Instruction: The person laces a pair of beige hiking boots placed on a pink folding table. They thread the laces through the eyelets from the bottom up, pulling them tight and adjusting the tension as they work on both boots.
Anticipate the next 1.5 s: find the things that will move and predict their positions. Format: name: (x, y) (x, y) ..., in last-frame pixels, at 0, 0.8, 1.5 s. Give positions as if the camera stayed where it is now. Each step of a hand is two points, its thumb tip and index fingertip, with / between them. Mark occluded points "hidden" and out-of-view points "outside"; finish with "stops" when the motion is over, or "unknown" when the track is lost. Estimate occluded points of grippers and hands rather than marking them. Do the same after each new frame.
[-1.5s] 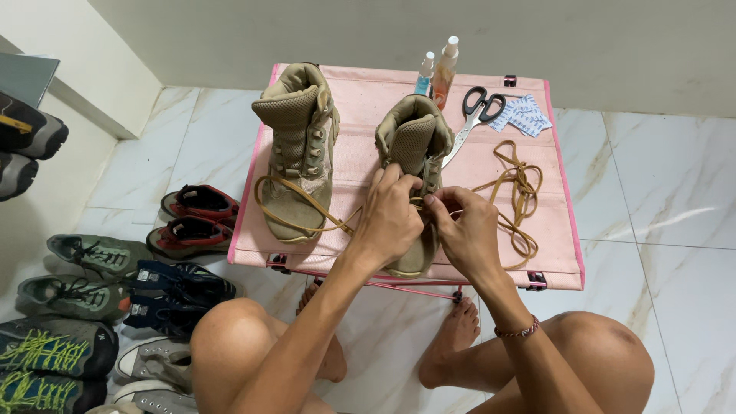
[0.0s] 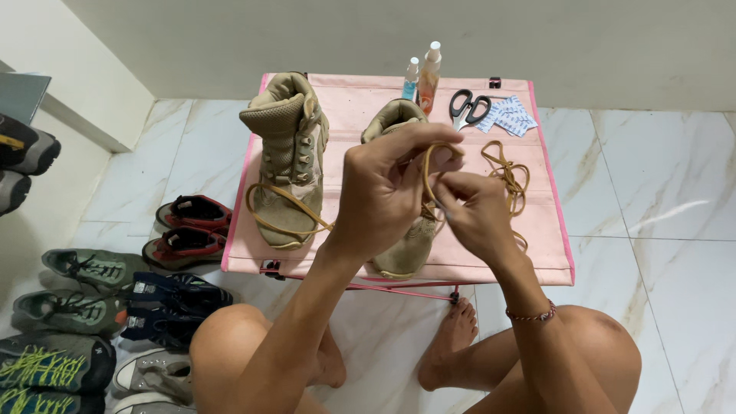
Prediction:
tan shoelace: (430, 175) (449, 190) (453, 193)
left hand: (449, 147)/(468, 139) (456, 159)/(480, 166) (411, 203)/(407, 205)
right hand: (434, 182)/(431, 197) (441, 200)/(436, 180) (443, 165)/(441, 169)

